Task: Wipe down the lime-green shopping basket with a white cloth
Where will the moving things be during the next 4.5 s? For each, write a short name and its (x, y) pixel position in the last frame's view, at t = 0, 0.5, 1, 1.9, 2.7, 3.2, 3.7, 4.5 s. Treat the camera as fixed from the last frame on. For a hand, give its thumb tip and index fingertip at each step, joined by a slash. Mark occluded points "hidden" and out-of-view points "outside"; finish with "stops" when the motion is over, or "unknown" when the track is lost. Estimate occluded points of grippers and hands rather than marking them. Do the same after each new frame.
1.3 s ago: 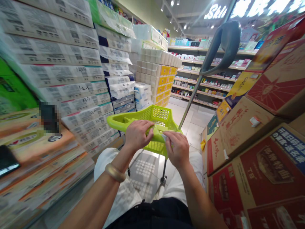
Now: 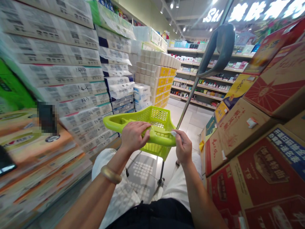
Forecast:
lime-green shopping basket cart: (152, 127) (151, 130) (151, 130) (154, 139) (153, 136) (153, 137) (153, 138) (153, 140)
white cloth: (174, 134) (166, 140) (175, 138) (163, 114) (156, 113) (155, 112) (155, 95) outside
left hand: (149, 130)/(152, 126) (141, 129)/(146, 127) (139, 122)/(143, 116) (150, 130)/(152, 118) (145, 130)/(150, 119) (146, 130)/(150, 119) (149, 113)/(142, 87) (133, 89)/(128, 57)
right hand: (176, 135)/(171, 132) (169, 144)/(163, 140) (181, 132)/(180, 130) (174, 103)/(167, 101) (160, 105)/(161, 98) (158, 106)/(158, 99) (159, 96)/(162, 85) (89, 56)/(59, 44)

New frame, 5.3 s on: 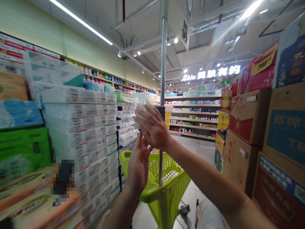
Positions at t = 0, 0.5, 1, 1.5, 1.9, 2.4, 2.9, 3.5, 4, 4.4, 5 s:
lime-green shopping basket cart: (161, 178) (162, 178) (162, 177) (163, 179) (164, 179) (164, 178) (163, 177) (163, 172) (166, 174) stops
white cloth: (142, 112) (142, 112) (165, 119) (157, 164) (161, 184) (155, 184) (155, 183) (152, 175) (152, 180) (155, 181) (157, 181)
left hand: (146, 145)/(145, 129) (149, 147)/(144, 127) (149, 146)/(145, 129) (157, 167)/(153, 151) (154, 175)/(156, 169) (150, 179)/(151, 169) (148, 182)/(145, 170) (145, 172)/(145, 162) (150, 178)/(144, 162) stops
right hand: (143, 126)/(132, 117) (142, 136)/(129, 130) (165, 118)/(166, 107) (155, 166)/(152, 160) (163, 190)/(158, 176) (157, 189)/(154, 178) (158, 186)/(154, 180) (153, 177)/(150, 174) (151, 185)/(150, 170) (151, 186)/(150, 176) (155, 182)/(155, 175)

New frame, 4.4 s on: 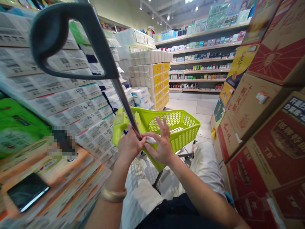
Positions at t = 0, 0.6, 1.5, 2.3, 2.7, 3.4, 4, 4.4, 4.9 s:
white cloth: (150, 139) (152, 138) (149, 140) (158, 137) (156, 138) (157, 137) (169, 135) (158, 135) (157, 135)
left hand: (144, 136)/(133, 124) (144, 136)/(133, 123) (141, 136)/(138, 128) (141, 135)/(133, 126) (140, 135)/(132, 127) (140, 134)/(131, 127) (136, 134)/(123, 120) (153, 142)/(154, 130) (151, 143)/(153, 130)
right hand: (145, 144)/(144, 136) (150, 139)/(150, 133) (149, 145)/(145, 138) (157, 142)/(153, 136) (156, 142)/(151, 138) (156, 141)/(153, 137) (167, 141)/(166, 131) (155, 145)/(152, 140) (153, 145)/(149, 140)

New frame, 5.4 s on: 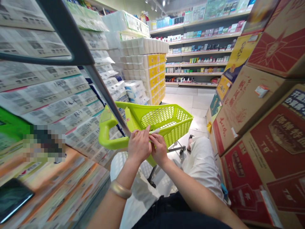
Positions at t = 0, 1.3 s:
right hand: (153, 141)/(148, 136) (152, 135)/(147, 129)

